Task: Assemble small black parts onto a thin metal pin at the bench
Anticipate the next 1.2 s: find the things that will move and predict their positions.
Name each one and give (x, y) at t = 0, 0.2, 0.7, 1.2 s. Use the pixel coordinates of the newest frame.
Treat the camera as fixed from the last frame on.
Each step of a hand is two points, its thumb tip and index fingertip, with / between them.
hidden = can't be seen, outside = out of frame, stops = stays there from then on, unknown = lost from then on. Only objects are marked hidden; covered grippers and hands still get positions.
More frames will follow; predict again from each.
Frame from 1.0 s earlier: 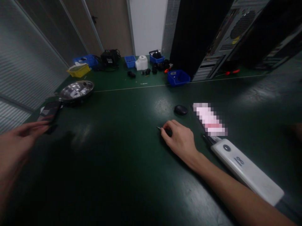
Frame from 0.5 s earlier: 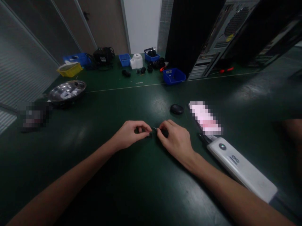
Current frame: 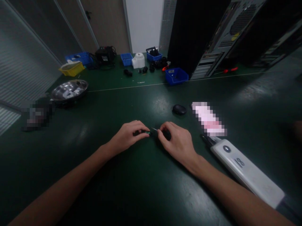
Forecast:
right hand: (160, 131)/(161, 132) (158, 133)/(159, 134) (157, 134)/(157, 134) (155, 136)/(156, 137)

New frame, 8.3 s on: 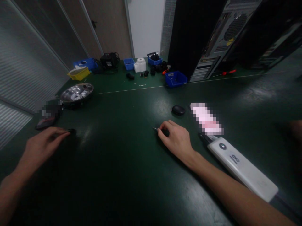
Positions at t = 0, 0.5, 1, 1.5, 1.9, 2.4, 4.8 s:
small black part: (71, 131) (151, 130) (149, 128) (150, 131) (152, 130) (154, 129) hidden
left hand: (74, 134)/(74, 131) (151, 133)/(151, 133) (148, 130)/(152, 126) (146, 132)/(153, 129) (148, 133)/(156, 126) (149, 134)/(157, 124) unknown

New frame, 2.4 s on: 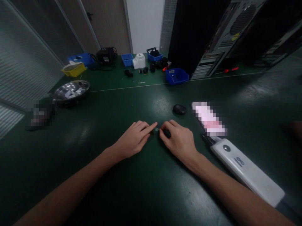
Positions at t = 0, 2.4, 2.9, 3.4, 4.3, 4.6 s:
black-handled tool with thin metal pin: (166, 132) (166, 132) (166, 132) (166, 132) (164, 134) (162, 137)
small black part: (154, 131) hidden hidden (74, 125) (149, 131) (151, 135)
right hand: (161, 130)/(163, 131) (162, 130)/(163, 131) (162, 130)/(163, 132) (161, 130)/(163, 132) (158, 132)/(159, 133) (156, 135)/(157, 135)

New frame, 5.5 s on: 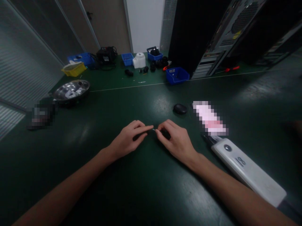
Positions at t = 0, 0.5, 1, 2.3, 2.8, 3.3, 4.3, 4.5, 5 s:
small black part: (151, 131) hidden hidden hidden hidden (64, 130) (149, 131) (151, 133) (153, 131)
left hand: (146, 135)/(154, 126) (144, 136)/(153, 128) (149, 138)/(156, 133) unknown
right hand: (158, 131)/(159, 132) (164, 129)/(165, 130) (163, 129)/(165, 130) (162, 130)/(163, 132) (161, 130)/(164, 131) (162, 130)/(163, 131) (159, 132)/(160, 133) stops

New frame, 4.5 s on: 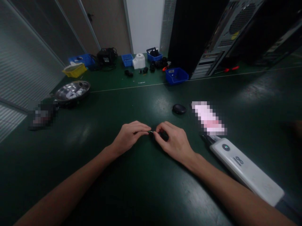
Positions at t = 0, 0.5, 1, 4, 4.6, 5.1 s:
black-handled tool with thin metal pin: (162, 135) (164, 134) (167, 131) (165, 132) (164, 133) (163, 134)
small black part: (150, 133) (152, 131) (151, 130) (63, 129) (150, 130) (149, 132)
left hand: (146, 133)/(152, 130) (147, 134)/(155, 126) (148, 135)/(156, 126) (69, 132)/(70, 128) (146, 132)/(149, 130) (145, 133)/(151, 131)
right hand: (157, 133)/(157, 133) (157, 131)/(158, 132) (163, 128)/(164, 129) (161, 130)/(162, 131) (159, 130)/(161, 131) (156, 132)/(158, 134)

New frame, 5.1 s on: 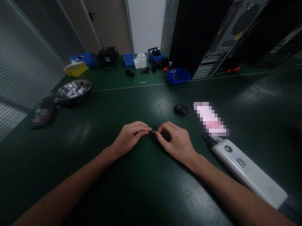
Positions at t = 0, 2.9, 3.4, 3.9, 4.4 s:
black-handled tool with thin metal pin: (165, 135) hidden hidden (170, 175) (167, 132)
small black part: (151, 132) hidden hidden (79, 128) (155, 130)

